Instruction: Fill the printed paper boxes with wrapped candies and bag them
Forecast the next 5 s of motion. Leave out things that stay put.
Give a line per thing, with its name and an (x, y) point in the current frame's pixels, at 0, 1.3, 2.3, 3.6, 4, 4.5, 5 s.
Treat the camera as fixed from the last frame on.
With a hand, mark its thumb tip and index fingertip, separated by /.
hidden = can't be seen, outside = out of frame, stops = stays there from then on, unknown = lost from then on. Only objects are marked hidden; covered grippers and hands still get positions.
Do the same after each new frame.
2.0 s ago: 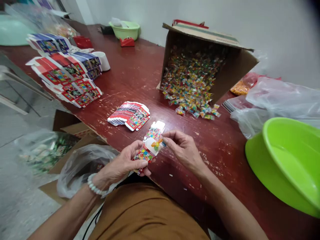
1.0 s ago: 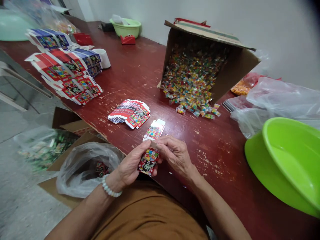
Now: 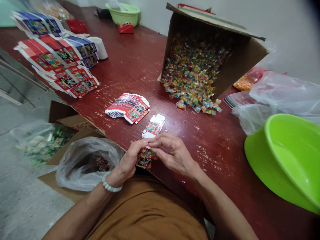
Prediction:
red printed paper box: (154, 127) (155, 125) (151, 128) (160, 137) (154, 150) (155, 141) (156, 136)
left hand: (150, 141)/(159, 141) (152, 127)/(151, 121) (152, 126)/(152, 132) (168, 155)/(161, 160) (169, 161)/(161, 164) (168, 144)/(163, 147) (157, 137)/(147, 119)
right hand: (152, 149)/(149, 151) (164, 115)/(166, 117) (159, 119)/(158, 113) (156, 137)/(158, 130) (160, 146)/(160, 147) (159, 134)/(161, 131) (160, 129)/(162, 119)

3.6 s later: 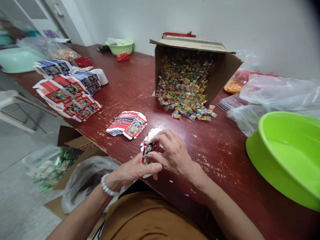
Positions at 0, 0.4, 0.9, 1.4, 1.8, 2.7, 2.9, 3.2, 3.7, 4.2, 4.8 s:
red printed paper box: (150, 151) (146, 163) (147, 154) (149, 151) (149, 159) (149, 159) (146, 161) (146, 175) (117, 206) (138, 165) (142, 167)
small wrapped candy: hidden hidden hidden hidden hidden (173, 115) (173, 115) (173, 119) (172, 125) (141, 155) hidden
left hand: (162, 167)/(157, 173) (161, 173)/(157, 177) (161, 156)/(159, 160) (151, 151)/(142, 135) (149, 147)/(147, 146) (148, 144)/(156, 153) (148, 144)/(153, 142) (146, 164)/(149, 159) (116, 209)/(122, 198) (140, 175)/(143, 164) (145, 163)/(149, 157)
right hand: (150, 151)/(152, 144) (154, 159)/(154, 160) (153, 147)/(155, 144) (154, 142)/(156, 132) (150, 144)/(153, 143) (151, 145)/(152, 145) (150, 152)/(148, 153) (169, 121)/(166, 119) (172, 125)/(175, 125) (145, 155)/(143, 148) (143, 157)/(143, 147)

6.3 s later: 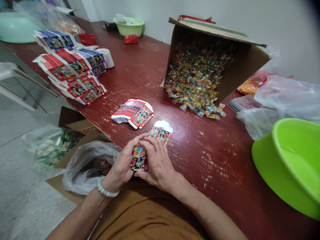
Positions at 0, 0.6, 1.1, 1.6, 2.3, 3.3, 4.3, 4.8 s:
red printed paper box: (161, 133) (160, 137) (162, 154) (164, 158) (166, 145) (161, 154) (156, 151) (144, 169)
left hand: (140, 138)/(148, 135) (102, 149)/(96, 144) (163, 149)/(174, 156) (167, 162)/(169, 161) (164, 148)/(151, 130) (157, 136)/(165, 154) (158, 139)/(163, 139) (141, 166)/(143, 163)
right hand: (135, 171)/(137, 143) (162, 141)/(169, 127) (169, 136)/(171, 133) (169, 139)/(165, 132) (166, 139)/(169, 128) (161, 141)/(162, 142) (161, 148)/(158, 150) (197, 115)/(198, 110)

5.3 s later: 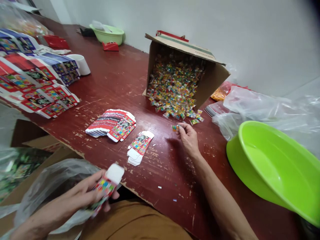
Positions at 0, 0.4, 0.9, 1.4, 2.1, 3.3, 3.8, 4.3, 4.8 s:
red printed paper box: (103, 190) (141, 172) (139, 178) (137, 180) (138, 176) (140, 175) (130, 204) (115, 193) (131, 184)
blue and orange wrapped candy: (175, 128) (149, 161) hidden hidden hidden hidden hidden hidden hidden
green and yellow wrapped candy: hidden hidden hidden hidden hidden hidden hidden (164, 143) (143, 155)
left hand: (108, 193)/(115, 185) (146, 179)/(153, 163) (141, 157)/(152, 168) (140, 154)/(152, 159) (138, 154)/(148, 151) (142, 153)/(150, 151) (136, 192)/(137, 190) (115, 200)/(122, 189) (137, 188)/(141, 169)
right hand: (180, 126)/(176, 125) (149, 159)/(147, 156) (144, 165)/(142, 154) (146, 166)/(139, 165) (142, 163)/(140, 158) (140, 171)/(141, 170) (190, 124)/(191, 118) (168, 139)/(168, 134) (148, 154)/(152, 147)

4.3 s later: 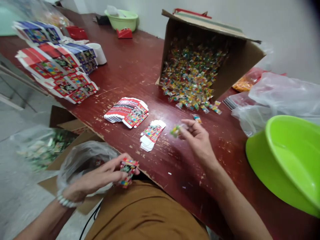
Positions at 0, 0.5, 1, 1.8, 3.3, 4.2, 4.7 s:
red printed paper box: (128, 171) (143, 165) hidden hidden hidden hidden hidden
red printed paper box: (153, 133) (153, 133) (153, 133) (152, 134) (153, 145) (147, 155) (148, 153)
green and yellow wrapped candy: (175, 131) (155, 140) (166, 138) (178, 133) hidden (178, 132) (178, 132)
left hand: (128, 177)/(134, 169) (148, 169)/(152, 153) (78, 161)/(71, 152) (148, 131)/(145, 133) (154, 144)/(143, 129) (146, 133)/(156, 147) (149, 135)/(158, 155)
right hand: (180, 128)/(180, 123) (160, 139)/(163, 134) (171, 135)/(174, 131) (171, 130)/(172, 124) (157, 137)/(160, 131) (153, 144)/(154, 144) (153, 140)/(155, 141)

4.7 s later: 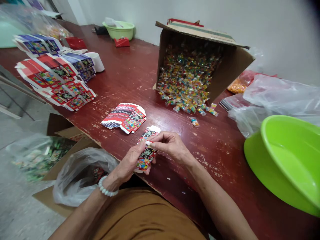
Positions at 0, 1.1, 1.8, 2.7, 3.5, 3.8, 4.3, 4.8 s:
red printed paper box: (146, 158) (146, 159) (140, 156) (152, 157) (148, 160) (148, 159) (145, 159) (87, 176)
red printed paper box: (150, 134) (150, 134) (150, 134) (150, 134) (150, 134) (150, 134) (150, 134) (147, 140)
green and yellow wrapped candy: (175, 136) (175, 136) (176, 138) (159, 145) hidden hidden hidden hidden
left hand: (146, 140)/(156, 160) (145, 141)/(157, 148) (148, 153)/(143, 138) (158, 167)/(161, 148) (148, 136)/(161, 144) (147, 135)/(161, 138) (149, 141)/(155, 141) (83, 158)/(78, 152)
right hand: (151, 145)/(152, 146) (150, 148)/(150, 153) (174, 139)/(176, 136) (161, 141)/(162, 139) (154, 148)/(150, 148) (150, 147)/(152, 148) (140, 170)/(144, 150) (152, 137)/(157, 123)

